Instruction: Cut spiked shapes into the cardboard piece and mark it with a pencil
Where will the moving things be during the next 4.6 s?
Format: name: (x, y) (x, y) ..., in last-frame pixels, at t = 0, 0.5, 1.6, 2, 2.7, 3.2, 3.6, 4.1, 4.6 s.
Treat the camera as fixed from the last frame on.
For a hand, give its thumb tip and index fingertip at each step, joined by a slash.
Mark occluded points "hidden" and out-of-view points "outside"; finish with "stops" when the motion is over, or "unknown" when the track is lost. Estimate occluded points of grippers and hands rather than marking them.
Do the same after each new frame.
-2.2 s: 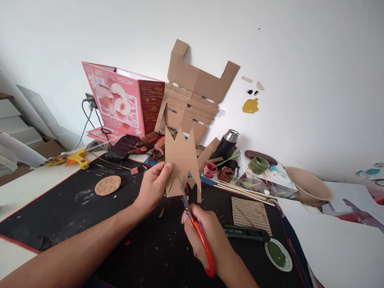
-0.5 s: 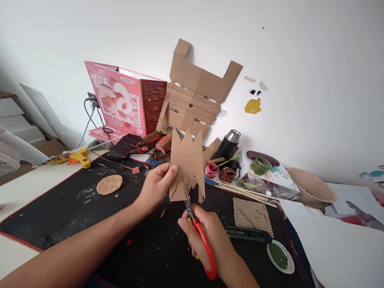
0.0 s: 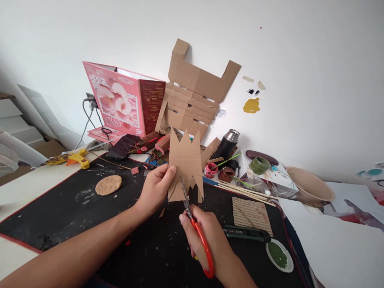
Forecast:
left hand: (179, 167)/(177, 178) (180, 167)/(178, 177) (179, 166)/(177, 176) (179, 167)/(175, 179) (184, 171)/(180, 183) stops
right hand: (179, 214)/(183, 227) (180, 214)/(186, 227) (169, 235)/(179, 220) (172, 236)/(178, 217) (179, 225)/(178, 214) (179, 212)/(181, 223) (178, 211)/(183, 225) stops

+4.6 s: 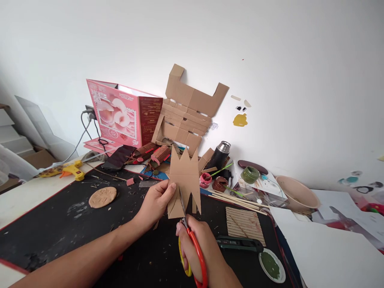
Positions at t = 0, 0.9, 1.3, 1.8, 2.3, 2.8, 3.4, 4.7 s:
left hand: (180, 184)/(176, 195) (180, 184)/(176, 195) (180, 184)/(176, 195) (180, 184)/(175, 195) (180, 184)/(178, 193) (180, 184)/(176, 194) (180, 184)/(179, 192) (175, 176)/(172, 185)

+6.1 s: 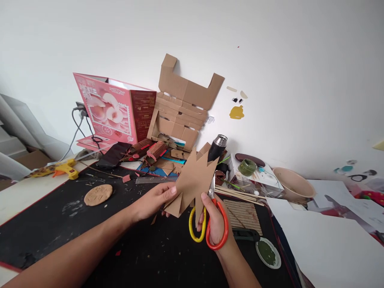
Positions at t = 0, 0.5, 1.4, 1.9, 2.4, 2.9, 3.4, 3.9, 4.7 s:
spiked brown cardboard piece: (194, 179) (201, 178) (193, 184) (215, 177) (199, 182) (194, 184) (193, 184) (199, 182) (190, 186)
scissors with red and yellow handles: (211, 205) (217, 203) (212, 202) (230, 199) (216, 199) (212, 201) (211, 202) (216, 201) (208, 204)
right hand: (202, 191)/(201, 205) (210, 189)/(208, 202) (206, 190)/(201, 205) (220, 185)/(218, 211) (210, 187)/(210, 210) (205, 190)/(205, 205) (201, 191)/(202, 205) (209, 189)/(207, 203) (199, 192)/(198, 204)

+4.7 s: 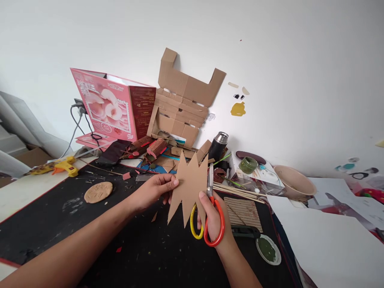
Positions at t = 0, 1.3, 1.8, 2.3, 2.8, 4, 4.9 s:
spiked brown cardboard piece: (191, 183) (171, 155) (171, 153) (173, 157) (173, 158) (190, 181) (182, 185)
scissors with red and yellow handles: (209, 202) (193, 209) (165, 239) (165, 226) (161, 225) (157, 231) (157, 231)
left hand: (183, 182)/(174, 191) (164, 161)/(159, 166) (164, 160)/(158, 165) (168, 163)/(162, 170) (167, 163)/(162, 170) (73, 174)/(72, 166) (80, 176)/(72, 168)
right hand: (199, 190)/(198, 201) (181, 204)/(180, 211) (154, 259)/(160, 229) (165, 240)/(162, 222) (167, 230)/(163, 226) (197, 193)/(193, 208) (188, 198)/(187, 213)

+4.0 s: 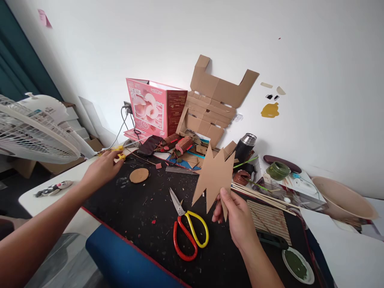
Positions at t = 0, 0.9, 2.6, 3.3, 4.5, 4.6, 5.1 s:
spiked brown cardboard piece: (215, 175) (207, 178) (202, 173) (201, 168) (187, 163) (188, 164) (192, 166)
left hand: (124, 158)/(122, 152) (127, 160)/(122, 154) (199, 173)/(197, 179) unknown
right hand: (222, 187)/(216, 201) (213, 190)/(210, 204) (211, 187)/(210, 207) (211, 189)/(206, 206) (211, 189)/(205, 203) (211, 189)/(204, 201) (216, 186)/(207, 198)

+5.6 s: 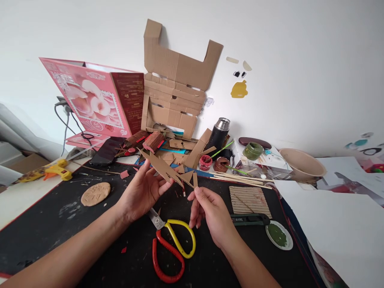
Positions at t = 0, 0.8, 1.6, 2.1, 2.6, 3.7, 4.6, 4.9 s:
spiked brown cardboard piece: (162, 166) (162, 167) (161, 167) (161, 167) (161, 166) (170, 176) (162, 171) (175, 189)
left hand: (155, 160)/(171, 159) (156, 160)/(172, 160) (155, 160)/(171, 159) (157, 159)/(171, 158) (153, 158)/(169, 159) (170, 173)/(173, 173) (160, 166)/(159, 167) (175, 179)/(176, 183)
right hand: (196, 185)/(189, 201) (196, 184)/(189, 200) (193, 187)/(187, 202) (192, 188)/(186, 203) (190, 190)/(185, 204) (184, 194)/(184, 209) (185, 193)/(181, 205) (193, 187)/(188, 206)

